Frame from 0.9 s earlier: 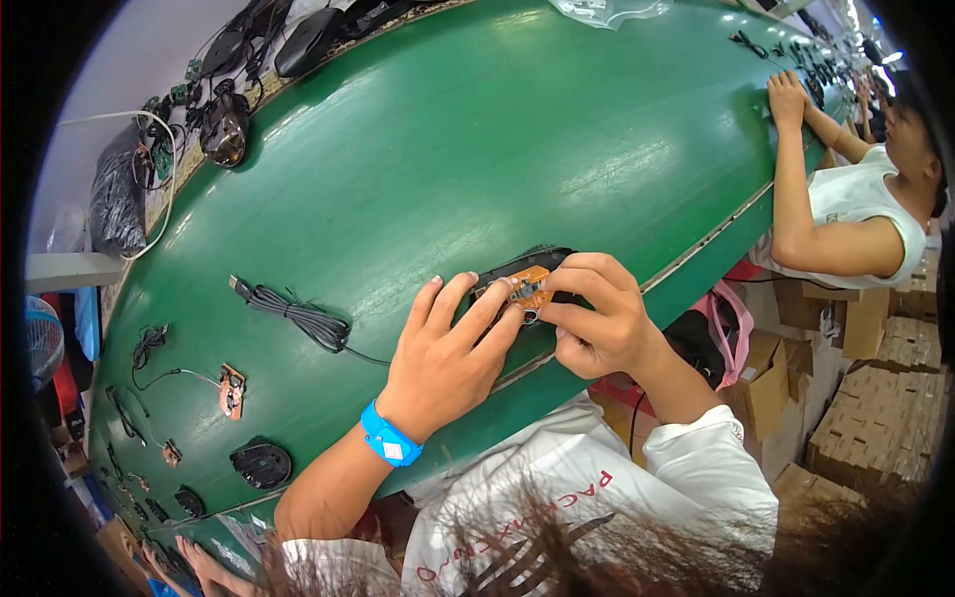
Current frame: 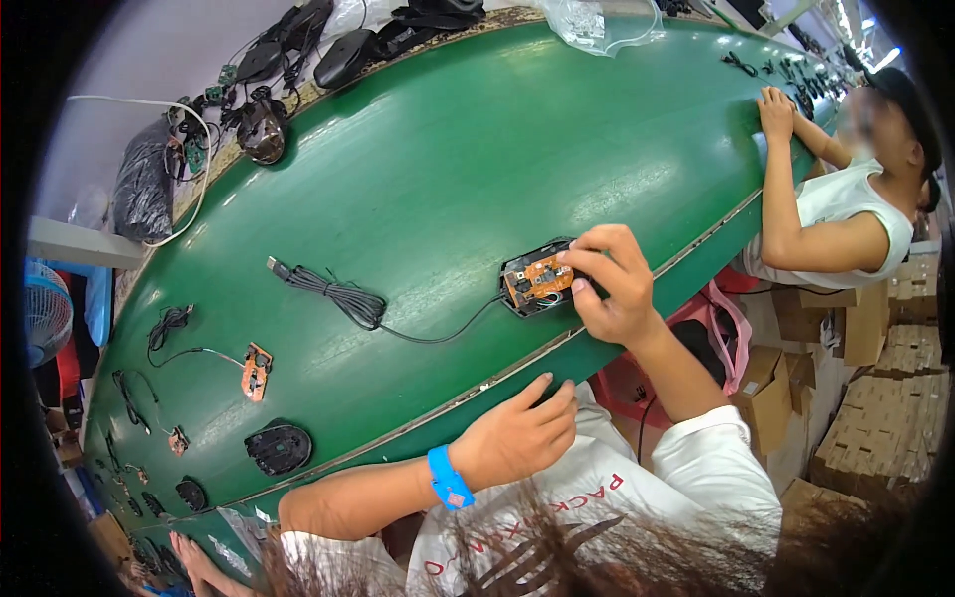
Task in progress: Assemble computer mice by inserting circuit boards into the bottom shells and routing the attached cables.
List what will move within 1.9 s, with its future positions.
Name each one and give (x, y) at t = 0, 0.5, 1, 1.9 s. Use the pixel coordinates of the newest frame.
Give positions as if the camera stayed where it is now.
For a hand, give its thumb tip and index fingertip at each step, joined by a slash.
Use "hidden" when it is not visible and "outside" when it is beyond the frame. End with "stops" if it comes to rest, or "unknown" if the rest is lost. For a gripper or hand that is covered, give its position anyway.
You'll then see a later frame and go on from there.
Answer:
clear plastic bag: (600, 24) (600, 24) outside (537, 10)
left hand: (551, 437)/(559, 419) (539, 427)/(546, 411) (557, 427)/(561, 414) (311, 452)/(260, 431)
right hand: (582, 276)/(568, 253) (599, 69)/(602, 47) (613, 34)/(615, 23) (491, 287)/(492, 295)

